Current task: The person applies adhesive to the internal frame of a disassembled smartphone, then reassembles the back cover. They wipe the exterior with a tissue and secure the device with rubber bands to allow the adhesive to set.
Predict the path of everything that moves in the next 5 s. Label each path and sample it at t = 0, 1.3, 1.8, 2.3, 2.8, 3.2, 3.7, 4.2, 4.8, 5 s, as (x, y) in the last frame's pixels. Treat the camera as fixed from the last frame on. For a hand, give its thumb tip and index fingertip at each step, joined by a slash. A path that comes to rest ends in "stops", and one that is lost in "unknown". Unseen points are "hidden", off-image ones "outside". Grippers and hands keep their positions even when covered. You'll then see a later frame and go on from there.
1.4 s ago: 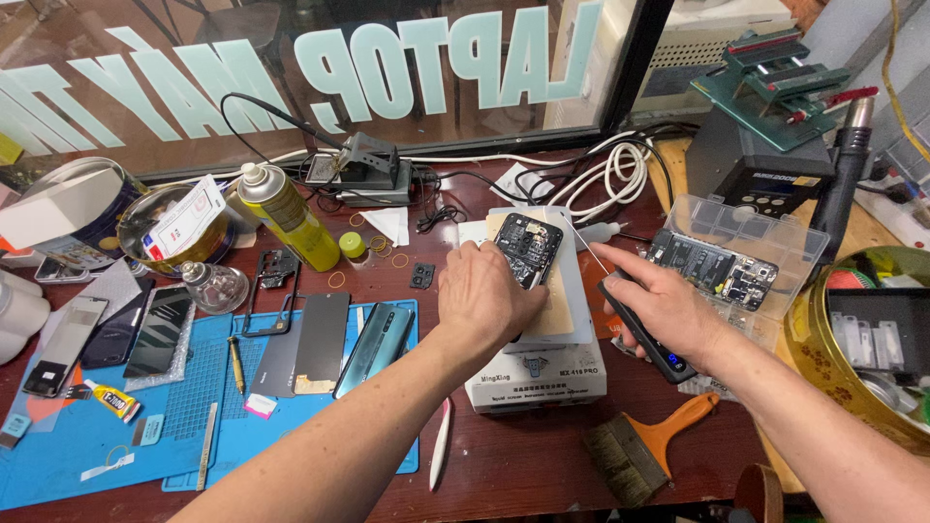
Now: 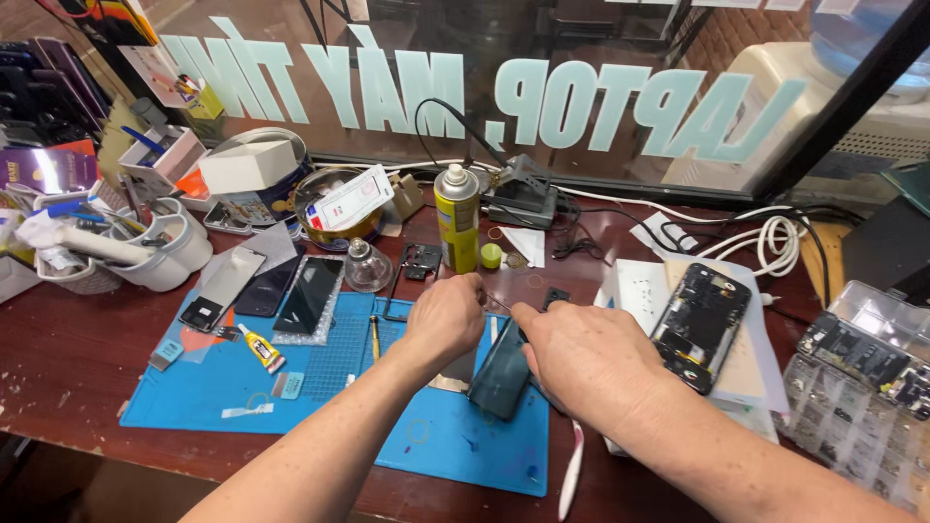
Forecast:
black electric rotary tool with metal rod: (555, 302) (566, 285) (576, 292) stops
yellow T-7000 glue tube: hidden hidden hidden hidden hidden hidden hidden (112, 201) (87, 165) (138, 196)
left hand: (471, 301)/(476, 299) (405, 331)/(403, 336) (443, 335)/(441, 339) (418, 347)/(413, 351) (284, 321)/(270, 321) (236, 305)/(241, 307) (91, 284)/(102, 273) (64, 248)/(82, 245) (70, 150)/(109, 166) (136, 182)/(161, 208)
right hand: (524, 352)/(523, 319) (555, 280)/(572, 259) (527, 298)/(532, 284) (476, 316)/(477, 319) (328, 334)/(332, 327) (253, 306)/(258, 302) (155, 260)/(166, 269) (110, 219)/(123, 203) (80, 134)/(99, 142) (137, 154)/(157, 175)

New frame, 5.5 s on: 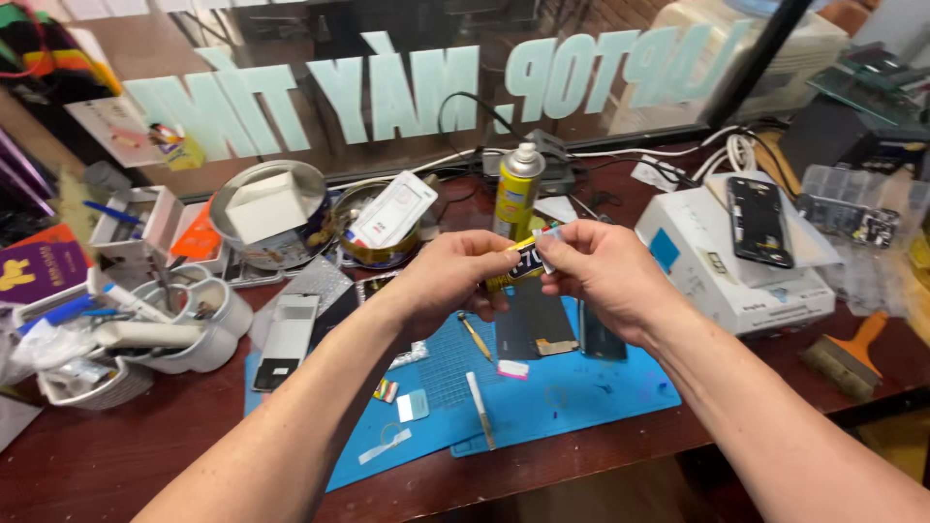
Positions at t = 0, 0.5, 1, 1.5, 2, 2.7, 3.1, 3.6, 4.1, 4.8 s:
yellow T-7000 glue tube: (526, 259) (708, 236) (760, 194) (816, 134) (798, 130) (798, 139) (890, 114) (855, 146) (867, 154) (866, 148)
small white glue tube cap: hidden hidden (880, 129) outside outside outside hidden hidden hidden hidden
left hand: (521, 260)/(527, 269) (663, 228)/(666, 234) (698, 174)/(692, 213) (744, 127)/(745, 164) (726, 132)/(728, 153) (735, 133)/(734, 153) (630, 158)/(640, 164) (660, 192)/(654, 189) (665, 199)/(660, 196) (590, 213)/(578, 214)
right hand: (546, 244)/(539, 254) (738, 218)/(711, 218) (801, 183)/(778, 177) (859, 123)/(832, 119) (849, 124)/(837, 113) (843, 129)/(832, 122) (895, 124)/(899, 106) (881, 132)/(858, 142) (892, 139)/(870, 149) (893, 133)/(869, 142)

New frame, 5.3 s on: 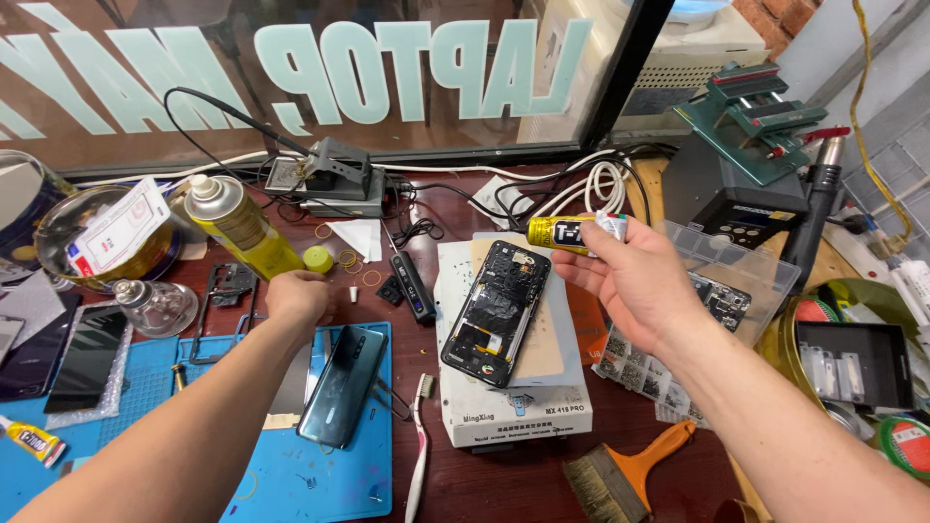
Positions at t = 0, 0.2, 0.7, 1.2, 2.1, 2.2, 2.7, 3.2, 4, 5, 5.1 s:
yellow T-7000 glue tube: (573, 232) (577, 227) (547, 226) (541, 226) (550, 231) (550, 233) (562, 237) (576, 244) (598, 253) (614, 260) (607, 266)
left hand: (328, 289)/(327, 281) (369, 267)/(369, 261) (530, 347)/(467, 293) (523, 355)/(471, 299) (526, 354)/(472, 295) (526, 354)/(472, 297) (524, 355)/(471, 294) (525, 356)/(473, 300) (527, 350)/(474, 294) (450, 321)/(444, 310) (458, 328)/(442, 298)
right hand: (592, 223)/(576, 226) (592, 219)/(576, 220) (553, 218)/(550, 218) (545, 219)/(543, 218) (555, 224)/(553, 228) (555, 224)/(556, 229) (567, 229)/(565, 234) (582, 236)/(578, 239) (606, 246)/(601, 246) (614, 260)/(612, 251) (605, 264)/(604, 260)

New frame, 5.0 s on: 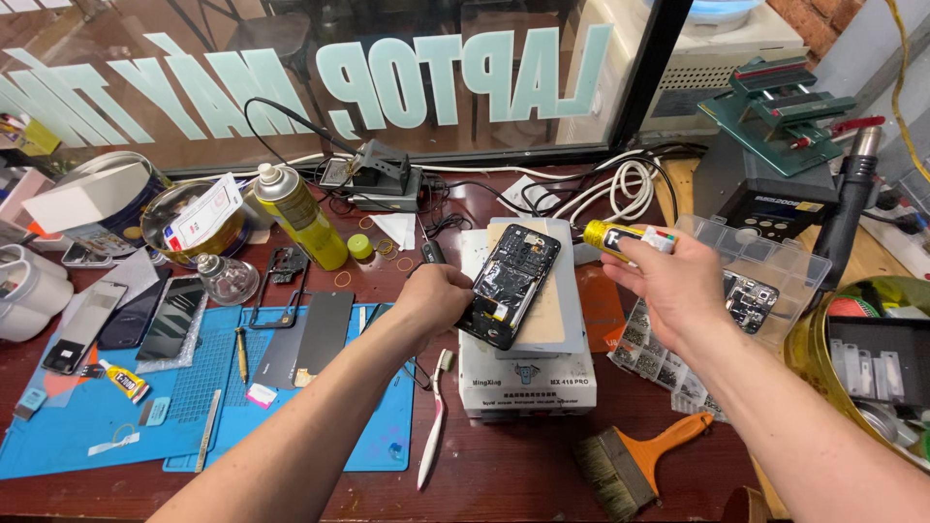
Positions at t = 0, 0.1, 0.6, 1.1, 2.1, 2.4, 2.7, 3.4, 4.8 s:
black disassembled smartphone frame: (509, 286) (511, 285) (514, 284) (521, 290) stops
yellow T-7000 glue tube: (626, 240) (620, 245) (621, 253) (625, 245) (620, 250) (618, 254) (618, 259) (617, 270) (612, 287)
left hand: (473, 295)/(470, 288) (479, 300)/(468, 276) (511, 354)/(479, 286) (533, 366)/(489, 274) (537, 365)/(488, 283) (537, 364)/(491, 287) (539, 364)/(490, 282) (540, 365)/(495, 295) (540, 363)/(491, 280)
right hand: (625, 238)/(625, 231) (617, 243)/(618, 240) (619, 247)/(624, 243) (618, 243)/(622, 242) (618, 248)/(620, 243) (620, 252)/(620, 244) (618, 256)/(619, 247) (618, 269)/(617, 257) (614, 286)/(612, 279)

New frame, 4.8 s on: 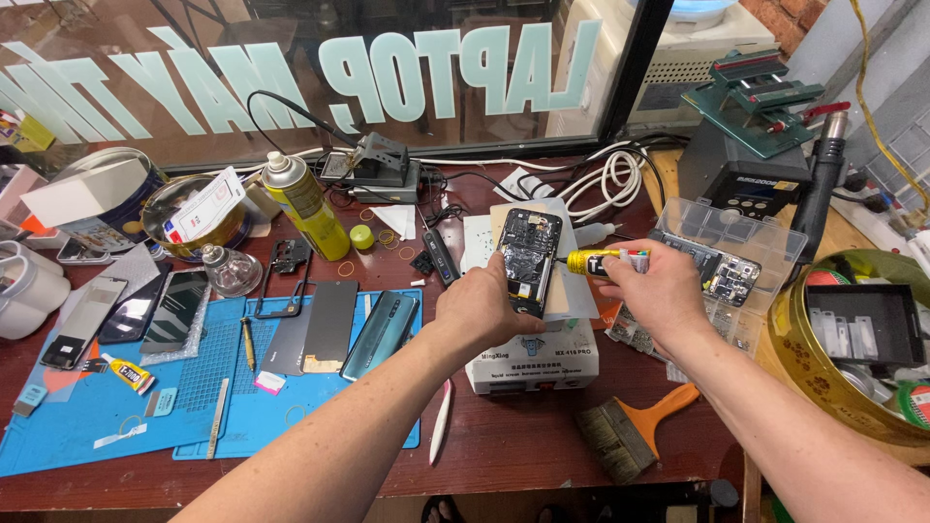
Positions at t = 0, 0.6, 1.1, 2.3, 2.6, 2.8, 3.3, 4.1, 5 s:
yellow T-7000 glue tube: (604, 261) (603, 271) (601, 277) (601, 298) (601, 303) (601, 305) (597, 314) (546, 280) (528, 280)
left hand: (541, 334)/(491, 261) (539, 335)/(491, 265) (538, 336)/(492, 275) (512, 331)/(495, 257) (511, 330)/(495, 257) (512, 330)/(494, 256) (511, 330)/(495, 259) (480, 319)/(483, 303) (483, 316)/(486, 307)
right hand: (607, 260)/(604, 255) (604, 269)/(602, 262) (604, 273)/(601, 269) (603, 297)/(599, 290) (603, 300)/(597, 293) (602, 304)/(597, 296) (600, 311)/(594, 304) (552, 287)/(546, 272) (537, 284)/(529, 274)

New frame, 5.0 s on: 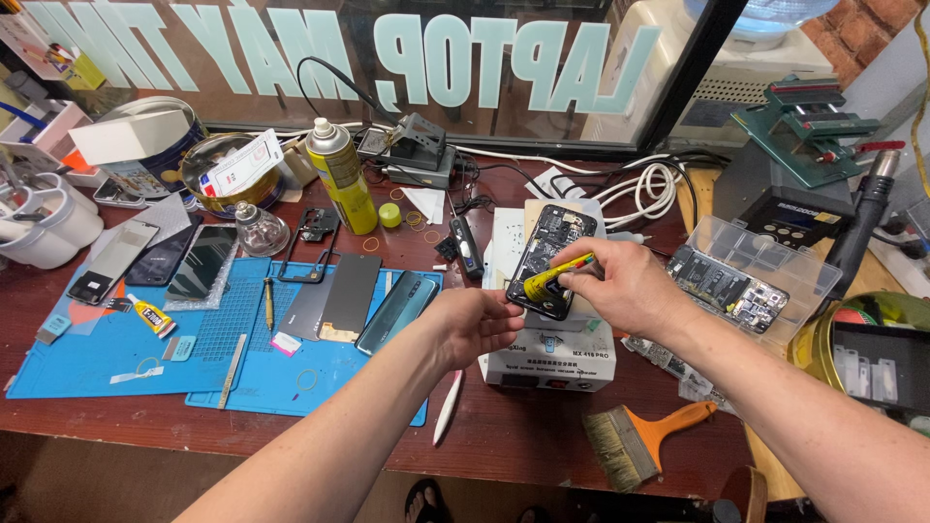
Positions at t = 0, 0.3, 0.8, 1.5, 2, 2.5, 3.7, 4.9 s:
black disassembled smartphone frame: (551, 261) (549, 261) (548, 260) (549, 260) (550, 258) (550, 260) (539, 254) (535, 251)
yellow T-7000 glue tube: (557, 276) (564, 279) (577, 284) (594, 288) (604, 291) (611, 294) (576, 230) (532, 232)
left hand: (504, 307)/(507, 299) (505, 307)/(507, 300) (505, 307)/(507, 301) (506, 306)/(507, 302) (500, 301)/(503, 299) (498, 300)/(501, 298) (523, 268)/(506, 281) (507, 271)/(486, 269)
right hand: (565, 282)/(558, 271) (570, 285)/(563, 270) (584, 287)/(576, 276) (600, 292)/(592, 280) (611, 296)/(604, 281) (617, 299)/(608, 284) (579, 229)/(574, 216) (538, 228)/(533, 222)

